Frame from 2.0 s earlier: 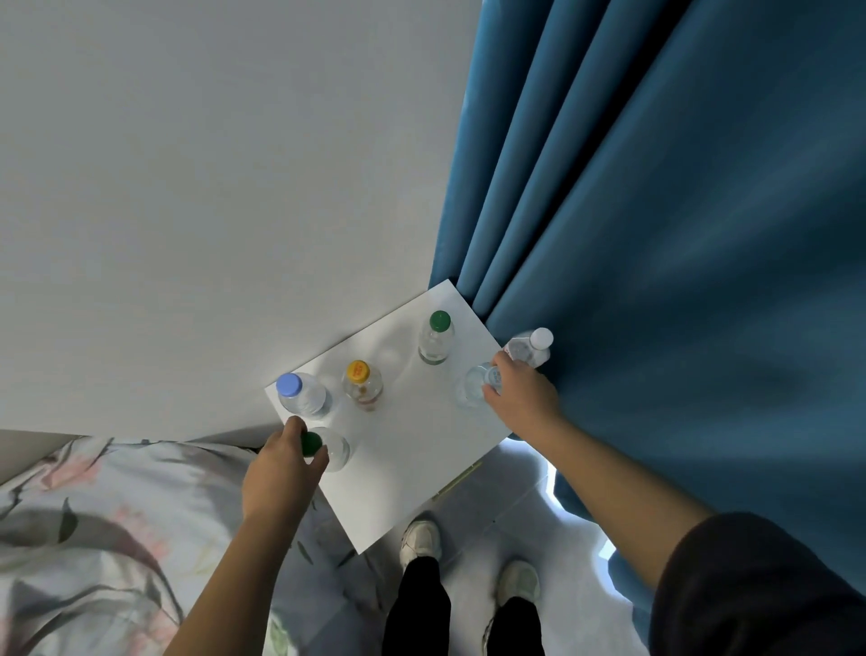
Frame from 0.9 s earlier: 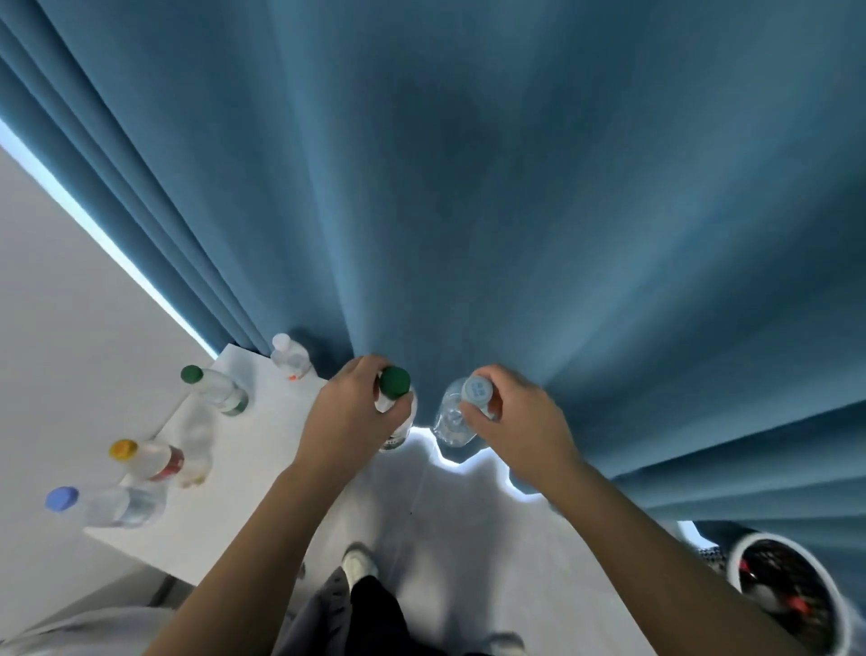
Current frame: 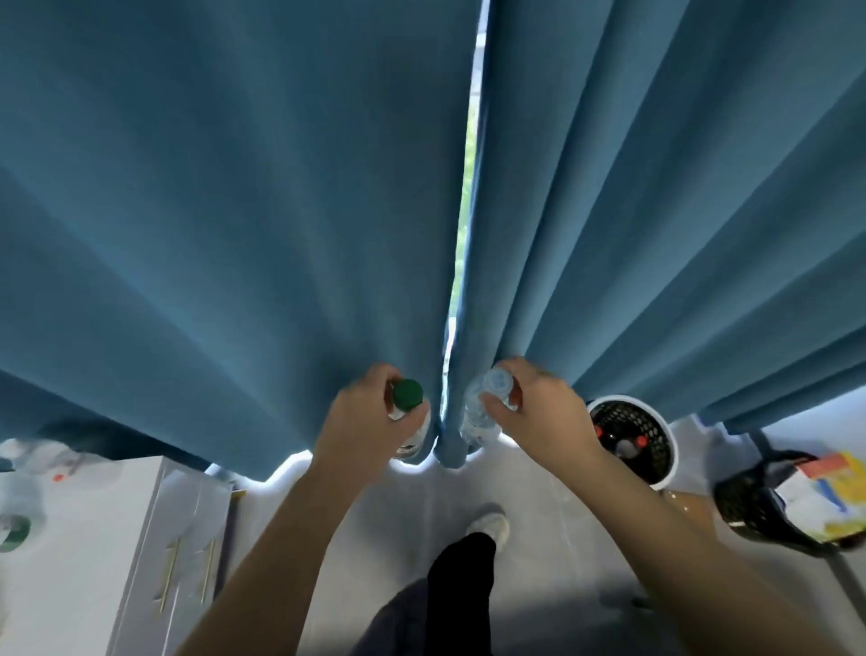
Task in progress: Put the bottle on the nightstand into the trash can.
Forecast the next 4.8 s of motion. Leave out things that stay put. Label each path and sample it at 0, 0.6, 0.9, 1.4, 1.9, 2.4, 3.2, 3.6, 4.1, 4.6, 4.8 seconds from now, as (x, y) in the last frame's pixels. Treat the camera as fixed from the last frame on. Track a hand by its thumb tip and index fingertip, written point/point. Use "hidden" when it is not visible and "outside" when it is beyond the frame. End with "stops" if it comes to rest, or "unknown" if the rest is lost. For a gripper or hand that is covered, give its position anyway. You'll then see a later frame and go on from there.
clear bottle with green cap: (410, 419) (635, 362) (700, 365) (697, 404) (646, 421) (630, 430) stops
clear bottle with pale blue cap: (484, 407) (680, 368) (744, 385) (729, 419) (672, 435) (656, 426) (634, 412) (628, 415) stops
left hand: (423, 400)/(402, 387) (649, 355)/(628, 341) (698, 358)/(678, 346) (691, 406)/(676, 398) (639, 414)/(633, 410) (629, 425)/(621, 418) (610, 433)/(601, 420) (613, 433)/(606, 411) (616, 435)/(608, 411) (622, 425)/(613, 397) (618, 421)/(617, 392)
right hand: (484, 394)/(492, 370) (690, 354)/(696, 346) (756, 369)/(760, 357) (742, 413)/(744, 404) (675, 424)/(678, 417) (659, 409)/(661, 407) (660, 400)/(659, 406) (653, 407)/(654, 408) (642, 412)/(638, 404) (633, 419)/(627, 408) (637, 417)/(632, 403)

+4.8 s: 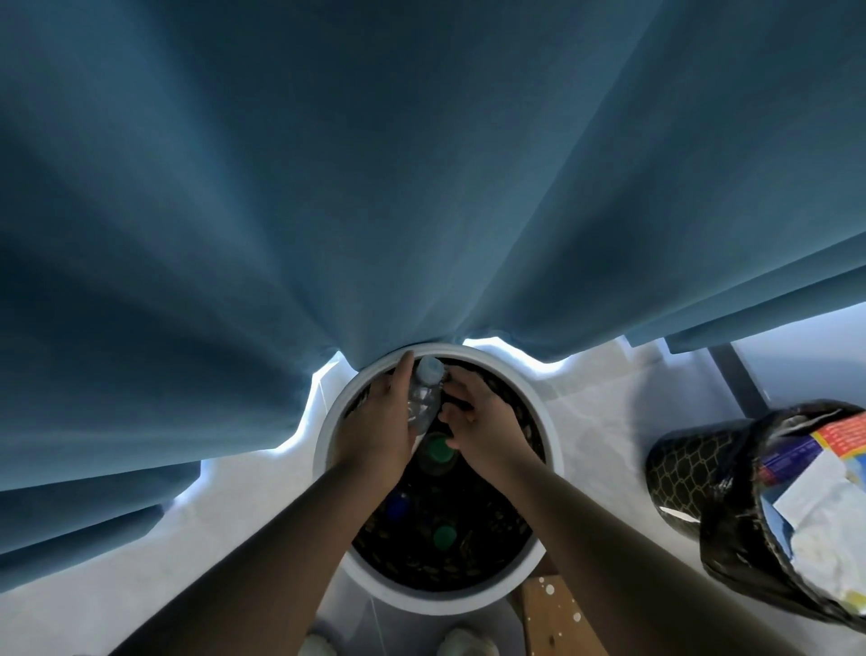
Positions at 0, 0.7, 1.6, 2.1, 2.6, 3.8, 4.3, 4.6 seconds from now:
clear bottle with pale blue cap: (424, 399) (390, 462) (398, 477) (398, 477) hidden hidden hidden hidden
left hand: (413, 416)/(405, 342) (371, 457)/(397, 420) (387, 510)/(395, 413) unknown
right hand: (449, 405)/(443, 365) (448, 442)/(439, 413) (476, 478)/(487, 412) unknown

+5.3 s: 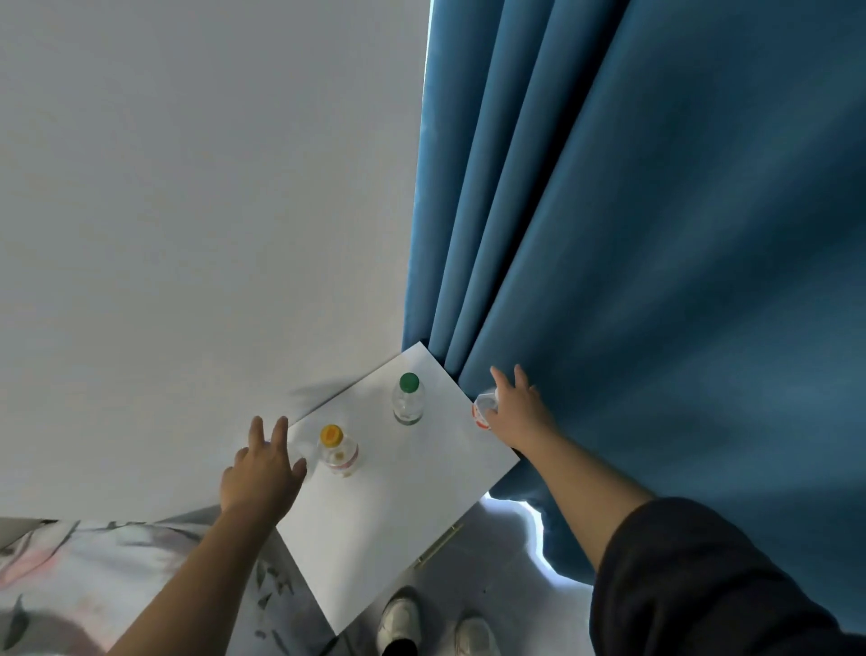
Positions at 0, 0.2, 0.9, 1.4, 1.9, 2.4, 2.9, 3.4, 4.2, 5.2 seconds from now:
clear bottle with blue cap and blue label: (284, 462) (284, 462) (292, 477) (364, 510) (374, 487) (376, 482) (376, 484) (376, 484) (439, 460) outside
clear bottle with white cap and red-white label: (486, 408) (486, 408) (480, 420) (443, 477) (439, 483) (438, 485) (442, 484) (443, 488) (546, 468) outside
left hand: (302, 456)/(280, 416) (297, 465)/(282, 428) (279, 482)/(275, 463) (369, 521)/(361, 491) (384, 496)/(377, 470) (388, 489)/(379, 462) (393, 505)/(365, 454) (392, 510)/(364, 469) (466, 485)/(447, 449) outside
right hand: (488, 402)/(496, 366) (494, 404)/(500, 370) (500, 411)/(495, 409) (458, 475)/(452, 458) (450, 481)/(446, 464) (445, 487)/(445, 468) (434, 508)/(452, 450) (434, 516)/(441, 459) (502, 502)/(528, 466) outside

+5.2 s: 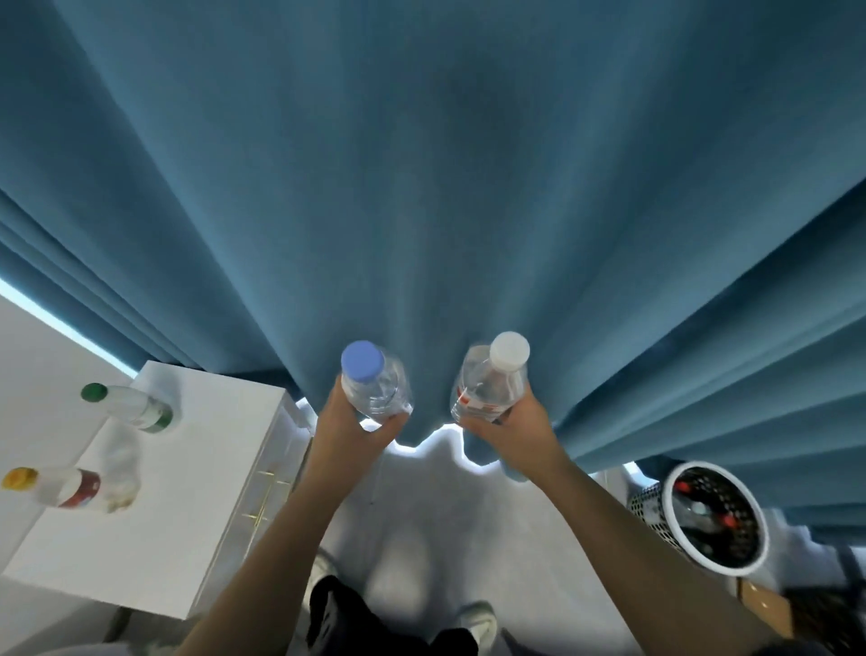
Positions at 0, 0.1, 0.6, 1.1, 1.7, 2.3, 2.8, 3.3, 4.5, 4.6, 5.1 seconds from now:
clear bottle with blue cap and blue label: (375, 383) (409, 390) (544, 388) (673, 399) (799, 439) outside (789, 487) (686, 507) (671, 506) (670, 506) (666, 500)
clear bottle with white cap and red-white label: (489, 380) (530, 392) (660, 410) (767, 415) outside outside outside (775, 537) (746, 511) (748, 511) (741, 518)
left hand: (407, 412)/(384, 390) (444, 419)/(420, 400) (571, 428)/(546, 398) (694, 425)/(688, 373) (858, 474)/(831, 428) outside outside/(826, 479) (732, 530)/(722, 506) (721, 526)/(712, 506) (720, 526)/(709, 506) (720, 520)/(708, 498)
right hand: (457, 414)/(482, 382) (499, 425)/(523, 391) (622, 436)/(648, 405) (723, 430)/(747, 412) outside outside outside (755, 543)/(763, 541) (755, 485)/(761, 483) (757, 489)/(767, 488) (766, 510)/(768, 512)

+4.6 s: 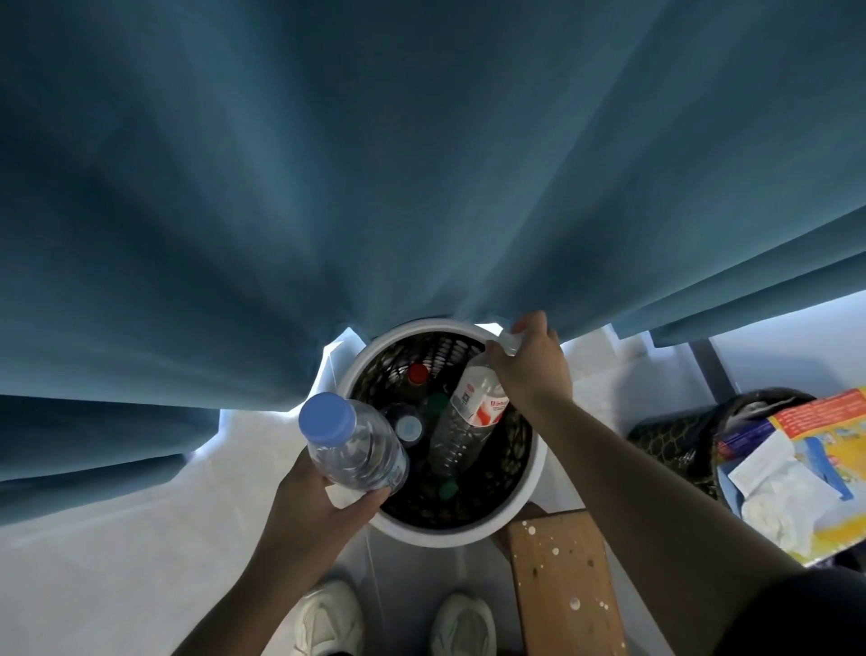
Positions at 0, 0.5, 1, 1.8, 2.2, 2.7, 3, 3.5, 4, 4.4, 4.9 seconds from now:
clear bottle with pale blue cap: (406, 427) (406, 427) (406, 427) (401, 422) (398, 419) (394, 425) (393, 424) (386, 434) (386, 434) (386, 434) hidden
clear bottle with blue cap and blue label: (356, 445) (344, 435) (435, 405) (471, 371) (451, 377) stops
clear bottle with white cap and red-white label: (472, 406) (460, 427) (477, 428) (477, 428) (477, 428) (477, 428) (471, 435) (478, 457) stops
left hand: (386, 492)/(366, 448) (376, 482)/(351, 435) (418, 465)/(404, 397) (433, 419)/(429, 361) (389, 431)/(398, 406) (396, 445)/(395, 414) (392, 454)/(396, 424) (422, 463)/(409, 376) outside/(262, 274) unknown
right hand: (492, 343)/(514, 329) (511, 384)/(519, 383) (522, 330)/(496, 353) (514, 369)/(516, 346) (494, 375)/(494, 340) (518, 389)/(535, 363) (525, 396)/(531, 386) (525, 432)/(547, 363) outside/(833, 349) unknown

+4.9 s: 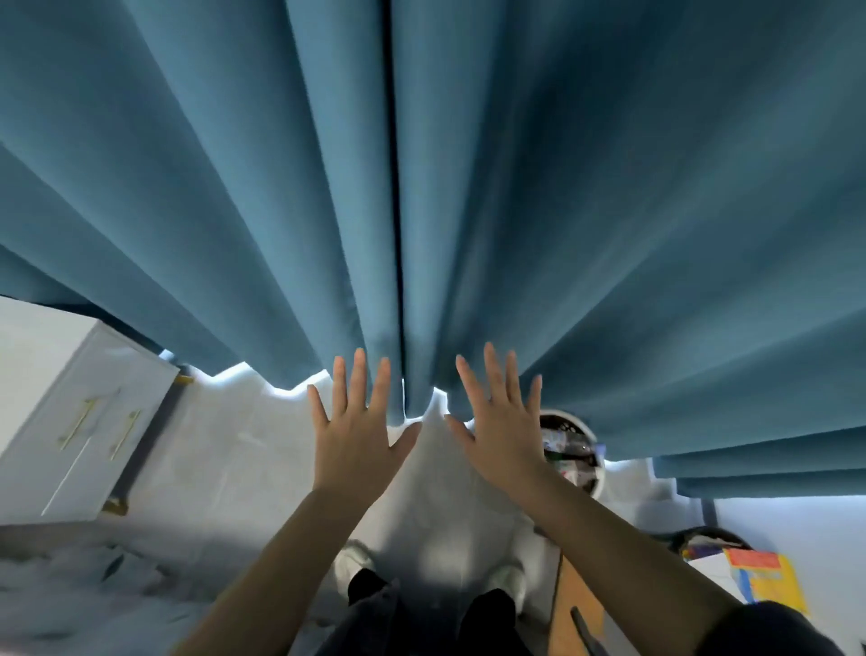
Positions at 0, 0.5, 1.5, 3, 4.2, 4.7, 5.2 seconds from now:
clear bottle with yellow cap and red label: hidden outside outside outside outside (23, 306) (254, 323)
clear bottle with green cap and green label: hidden outside outside outside outside (128, 313) (320, 341)
left hand: (416, 420)/(380, 369) (215, 374)/(173, 342) outside outside outside (35, 329)/(13, 294) (247, 347)/(257, 303)
right hand: (449, 412)/(465, 360) (265, 392)/(256, 329) outside outside outside (83, 330)/(121, 284) (278, 349)/(324, 317)

